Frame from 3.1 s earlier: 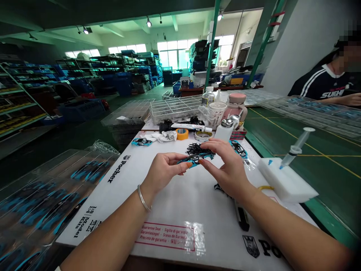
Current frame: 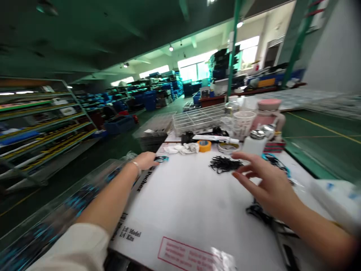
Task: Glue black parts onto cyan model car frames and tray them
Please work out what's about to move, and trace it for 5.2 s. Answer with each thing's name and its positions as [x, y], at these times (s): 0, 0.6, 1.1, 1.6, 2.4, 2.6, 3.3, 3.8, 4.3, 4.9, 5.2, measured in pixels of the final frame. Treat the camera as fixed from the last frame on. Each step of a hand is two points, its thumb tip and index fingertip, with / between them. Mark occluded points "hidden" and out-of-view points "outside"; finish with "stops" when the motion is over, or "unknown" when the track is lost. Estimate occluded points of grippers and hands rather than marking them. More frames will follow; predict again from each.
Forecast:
cyan model car frame: [161, 159] [225, 183] [237, 198] [237, 197] [243, 209] stops
glue syringe with blue tip: outside outside outside [281, 162] [327, 213] [326, 216] [316, 217] stops
left hand: [160, 164]/[157, 161] [225, 176]/[229, 186] [239, 204]/[236, 209] [239, 211]/[238, 211] [248, 225]/[243, 216] stops
right hand: [238, 172]/[234, 156] outside outside [264, 169]/[268, 154] outside/[338, 233] outside/[336, 236] [355, 206]/[329, 236] [345, 205]/[326, 235] [328, 200]/[329, 237] [329, 199]/[331, 239] [329, 199]/[332, 238]

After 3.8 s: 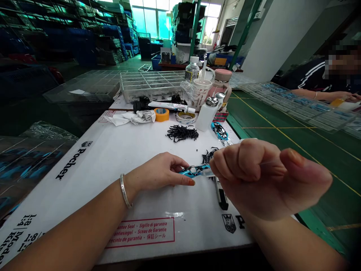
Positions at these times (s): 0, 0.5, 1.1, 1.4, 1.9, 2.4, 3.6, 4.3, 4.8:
cyan model car frame: [196, 171] [195, 171] [195, 171] [196, 171] [195, 170] [195, 170] [194, 167] [215, 177] [216, 178]
glue syringe with blue tip: [261, 166] [262, 166] [264, 166] [265, 166] [266, 166] [266, 166] [320, 136] [333, 153] [341, 154]
left hand: [197, 184]/[193, 177] [198, 183]/[193, 177] [198, 183]/[194, 176] [197, 183]/[194, 177] [198, 183]/[193, 177] [197, 183]/[193, 178] [186, 175]/[190, 158] [197, 174]/[201, 177] [197, 175]/[203, 179]
right hand: [301, 147]/[264, 179] [288, 145]/[264, 180] [290, 143]/[266, 181] [290, 143]/[267, 180] [297, 145]/[270, 181] [294, 145]/[269, 180] outside/[342, 138] outside/[332, 152] outside/[334, 156]

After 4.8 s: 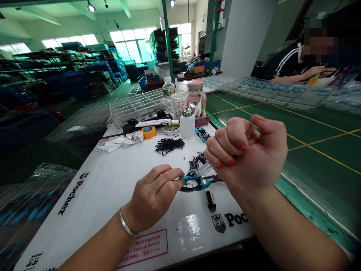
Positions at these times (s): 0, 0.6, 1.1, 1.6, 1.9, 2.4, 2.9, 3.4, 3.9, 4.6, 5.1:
cyan model car frame: [193, 183] [194, 183] [192, 182] [192, 181] [192, 182] [163, 159] [129, 139] [135, 141] [142, 145] [142, 145] [162, 163]
glue syringe with blue tip: [227, 153] [228, 153] [229, 153] [229, 152] [228, 156] [294, 116] [244, 128] stops
small black plastic trim part: hidden hidden hidden hidden hidden hidden hidden hidden [164, 154] [163, 150] [170, 138]
left hand: [178, 184]/[180, 187] [178, 183]/[181, 187] [178, 182]/[180, 186] [177, 182]/[179, 185] [177, 182]/[180, 184] [163, 168]/[152, 154] [136, 152]/[124, 140] [139, 153]/[128, 142] [145, 156]/[134, 143] [145, 156]/[135, 143] [158, 170]/[156, 154]
right hand: [256, 112]/[251, 149] [256, 113]/[251, 150] [261, 111]/[254, 149] [260, 112]/[255, 149] [259, 120]/[253, 160] [333, 80]/[317, 111] [264, 96]/[277, 77] [169, 151]/[166, 153] [172, 155]/[169, 157] [172, 152]/[166, 152] [170, 138]/[171, 135]

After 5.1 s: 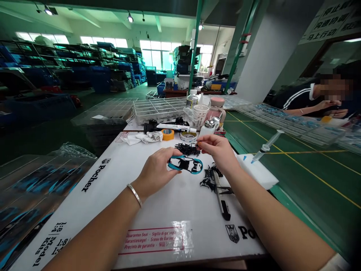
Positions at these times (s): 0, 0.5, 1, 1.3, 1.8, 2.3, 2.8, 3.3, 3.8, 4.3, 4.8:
cyan model car frame: [186, 164] [191, 171] [186, 161] [185, 161] [188, 161] [190, 162] [194, 164] [193, 165] [191, 163] [175, 150] [179, 151]
small black plastic trim part: [196, 144] [186, 158] [187, 153] [187, 154] [189, 156] [192, 159] [194, 160] [193, 161] hidden hidden hidden
small black plastic trim part: hidden hidden hidden hidden hidden hidden hidden hidden hidden [206, 166] [203, 153]
left hand: [181, 170]/[182, 155] [182, 173]/[190, 165] [176, 161]/[184, 156] [178, 161]/[184, 155] [177, 162]/[186, 159] [180, 164]/[188, 164] [180, 163]/[189, 164] [179, 164]/[188, 164] [178, 163]/[186, 160] [176, 160]/[168, 147] [180, 161]/[172, 150]
right hand: [198, 143]/[196, 141] [189, 156]/[187, 158] [192, 152]/[190, 153] [192, 152]/[190, 154] [190, 157]/[191, 157] [192, 160]/[194, 160] [197, 159]/[197, 160] [194, 161]/[197, 164] [198, 155]/[195, 155] [213, 168]/[208, 169] [209, 155]/[204, 155]

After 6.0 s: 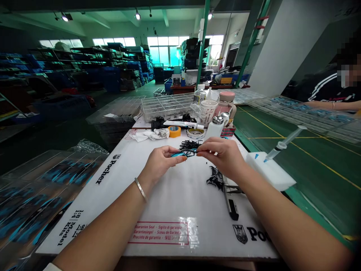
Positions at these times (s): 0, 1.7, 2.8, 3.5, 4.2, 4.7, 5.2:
cyan model car frame: [185, 154] [193, 175] [186, 162] [186, 161] [185, 158] [187, 156] [185, 155]
small black plastic trim part: [195, 151] [189, 160] [189, 160] [189, 160] [188, 157] [187, 155] [187, 154]
left hand: [189, 157]/[182, 153] [197, 184]/[194, 172] [190, 165]/[187, 164] [189, 165]/[186, 161] [187, 161]/[185, 160] [184, 156]/[183, 160] [184, 156]/[185, 155]
right hand: [198, 152]/[197, 152] [195, 162]/[191, 160] [192, 163]/[190, 165] [191, 162]/[189, 164] [192, 161]/[189, 162] [194, 156]/[189, 160] [197, 154]/[190, 158]

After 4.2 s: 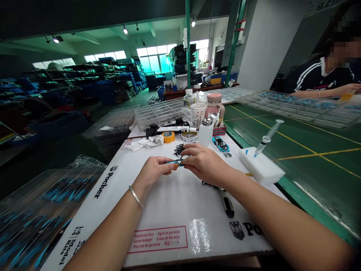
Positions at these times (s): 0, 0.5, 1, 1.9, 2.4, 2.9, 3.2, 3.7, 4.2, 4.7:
cyan model car frame: [178, 162] [179, 160] [177, 159] [175, 158] [175, 156] stops
small black plastic trim part: [180, 161] [178, 159] [178, 158] [176, 156] [176, 154] hidden hidden hidden hidden hidden
left hand: [179, 165]/[179, 164] [176, 161]/[177, 164] [176, 161]/[178, 159] [178, 162]/[177, 155] [178, 162]/[174, 151] stops
right hand: [185, 164]/[182, 166] [185, 160]/[181, 164] [187, 157]/[181, 162] [185, 156]/[178, 161] [185, 157]/[178, 159] [190, 149]/[186, 148] [185, 151]/[185, 141] [181, 157]/[181, 149] [183, 156]/[182, 149] [185, 153]/[183, 145]

